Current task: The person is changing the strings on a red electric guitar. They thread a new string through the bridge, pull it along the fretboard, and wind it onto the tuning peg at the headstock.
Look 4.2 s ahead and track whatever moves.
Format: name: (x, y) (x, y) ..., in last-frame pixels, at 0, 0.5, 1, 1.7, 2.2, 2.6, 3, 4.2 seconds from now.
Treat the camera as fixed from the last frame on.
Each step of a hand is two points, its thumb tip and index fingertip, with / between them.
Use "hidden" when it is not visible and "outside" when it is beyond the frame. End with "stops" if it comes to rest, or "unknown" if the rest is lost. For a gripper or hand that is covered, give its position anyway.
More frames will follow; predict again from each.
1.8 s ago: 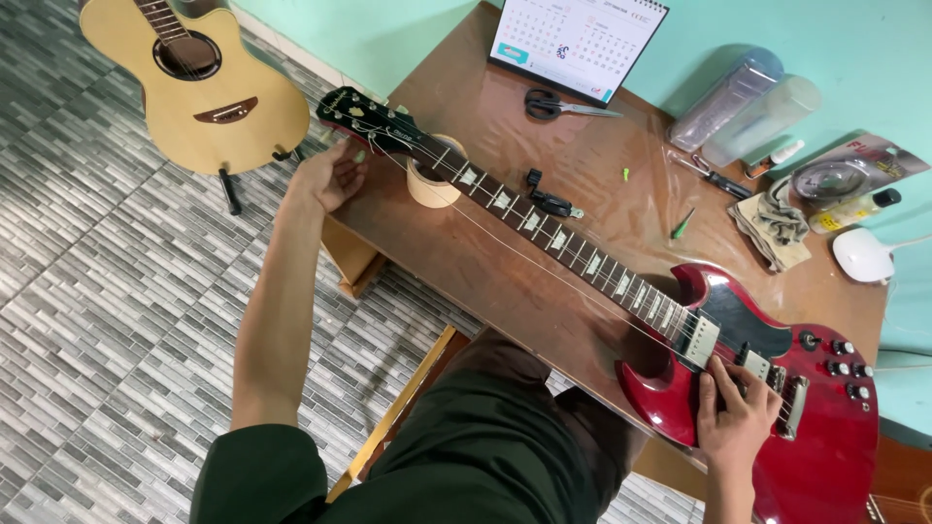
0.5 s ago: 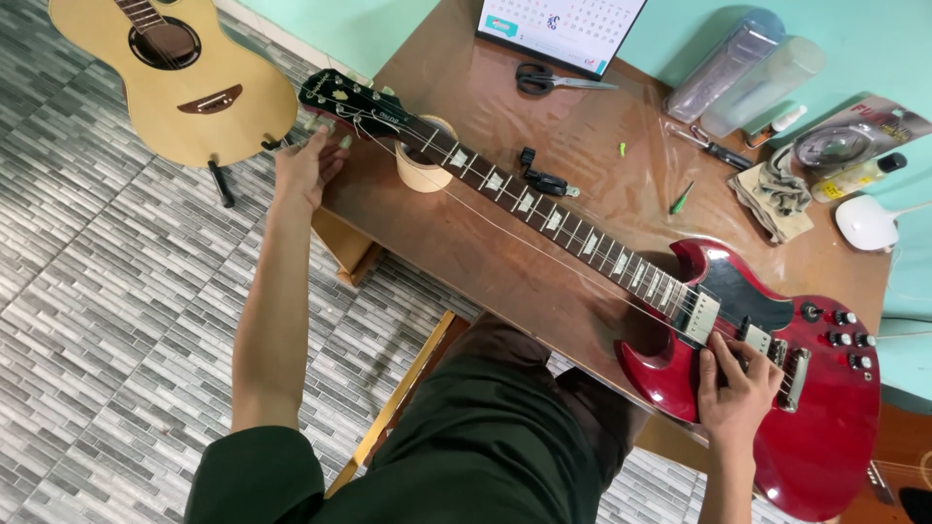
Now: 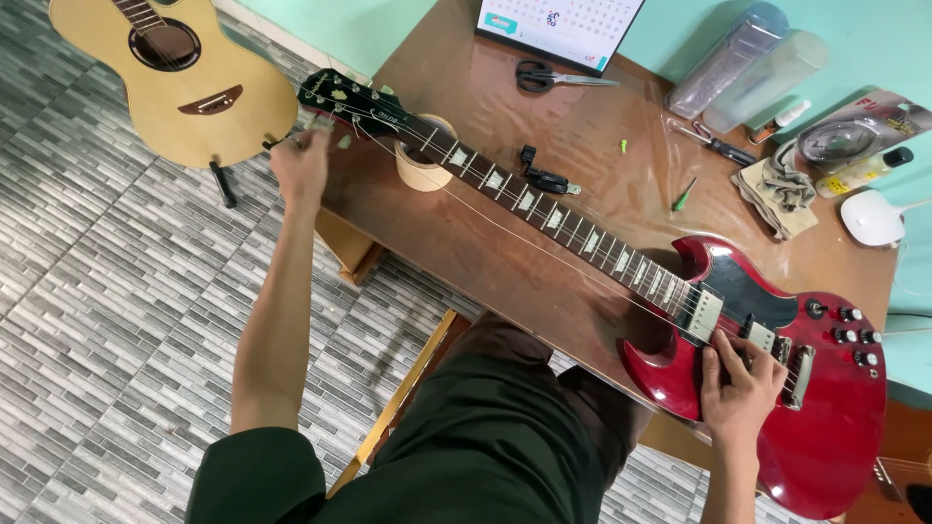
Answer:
left hand: (327, 128)/(316, 162) (330, 133)/(328, 127) (328, 125)/(338, 133) (329, 125)/(339, 131) (331, 135)/(335, 128) (332, 133)/(332, 129) (330, 125)/(333, 134) (331, 131)/(324, 159)

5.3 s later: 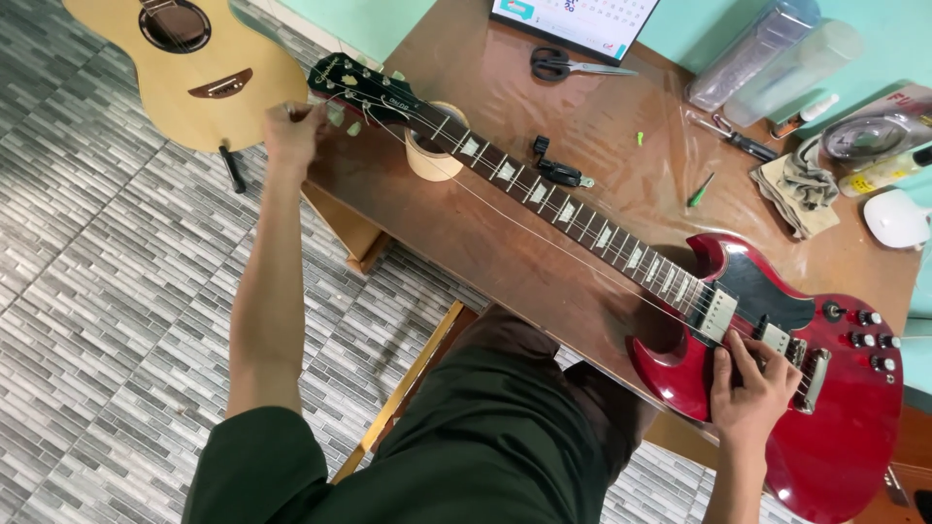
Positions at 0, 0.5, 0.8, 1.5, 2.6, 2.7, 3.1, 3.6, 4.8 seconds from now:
left hand: (326, 104)/(328, 120) (326, 110)/(328, 112) (315, 107)/(322, 115) (316, 101)/(323, 111) (331, 106)/(327, 114) (327, 120)/(331, 116) (329, 110)/(324, 111) (323, 107)/(320, 108) (300, 90)/(331, 121)

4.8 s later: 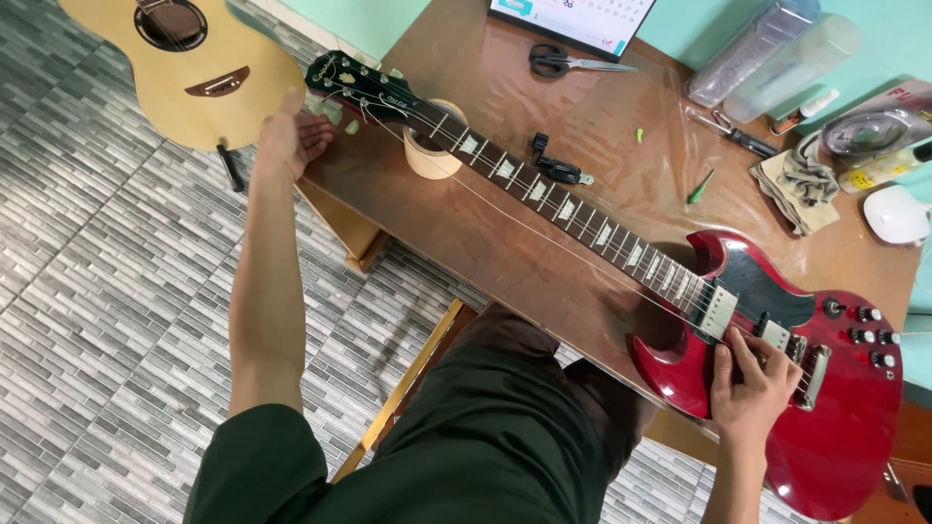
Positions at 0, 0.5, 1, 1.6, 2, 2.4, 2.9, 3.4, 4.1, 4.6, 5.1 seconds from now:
left hand: (296, 87)/(328, 118) (315, 92)/(330, 115) (313, 87)/(327, 114) (325, 110)/(325, 113) (324, 105)/(323, 115) (321, 101)/(323, 111) (317, 95)/(330, 116) (316, 94)/(322, 108) (322, 103)/(323, 106) stops

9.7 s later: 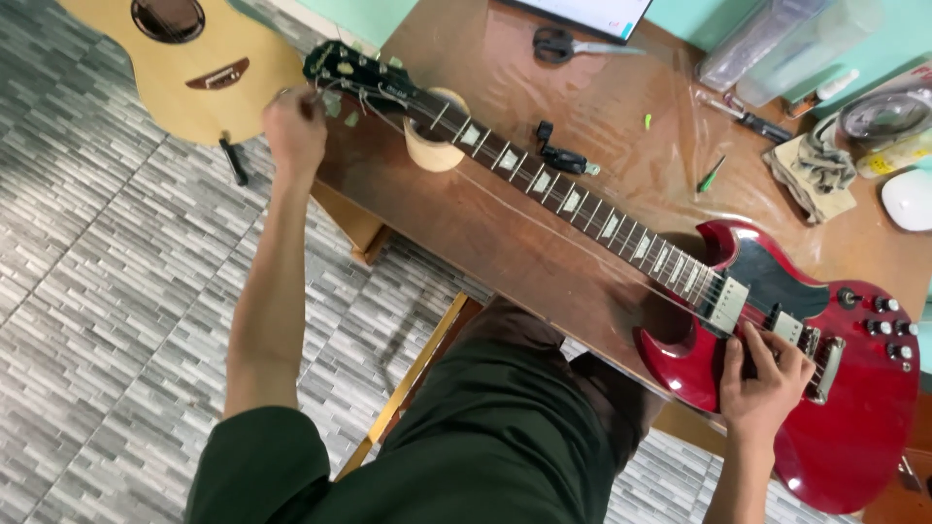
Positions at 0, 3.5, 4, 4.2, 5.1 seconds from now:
left hand: (314, 98)/(323, 102) (393, 59)/(402, 60) unknown
right hand: (734, 339)/(748, 325) (742, 338)/(755, 325) (745, 341)/(760, 328) (747, 342)/(762, 327) (681, 293)/(696, 274)

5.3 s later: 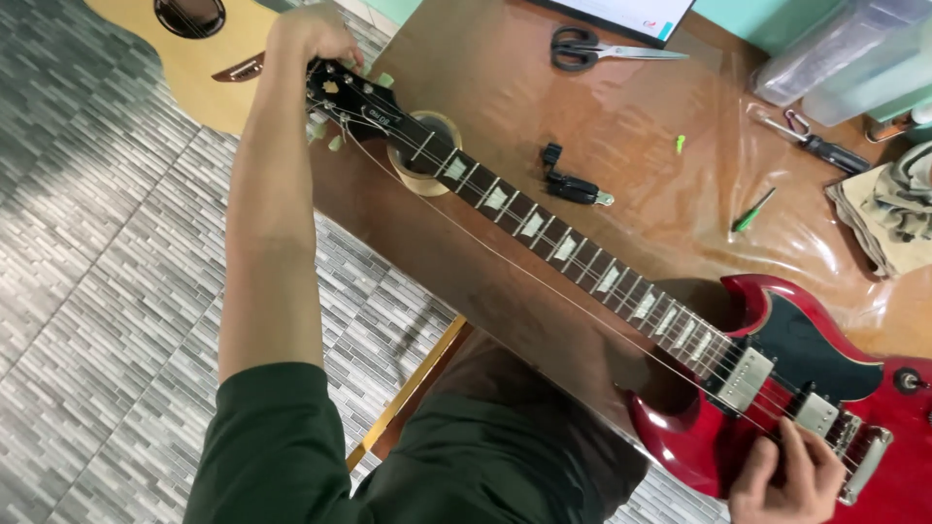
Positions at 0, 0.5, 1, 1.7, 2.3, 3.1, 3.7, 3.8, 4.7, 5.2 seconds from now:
pale green tuning peg: (347, 58) (365, 29) (414, 73) (430, 86) stops
left hand: (356, 62)/(367, 65) (364, 26)/(365, 21) (383, 73)/(380, 66) (401, 87)/(401, 82) (403, 88)/(401, 82) (400, 89)/(399, 84) (392, 63)/(397, 90) (396, 67)/(393, 94) (396, 97)/(398, 81) (392, 97)/(401, 86)
right hand: (768, 438)/(785, 424) (735, 272)/(746, 253) (407, 75)/(409, 73) (422, 99)/(423, 90) (428, 96)/(428, 101) (421, 93)/(422, 87) (427, 97)/(431, 104) (423, 97)/(427, 97) (427, 96)/(436, 105) (424, 99)/(437, 109)

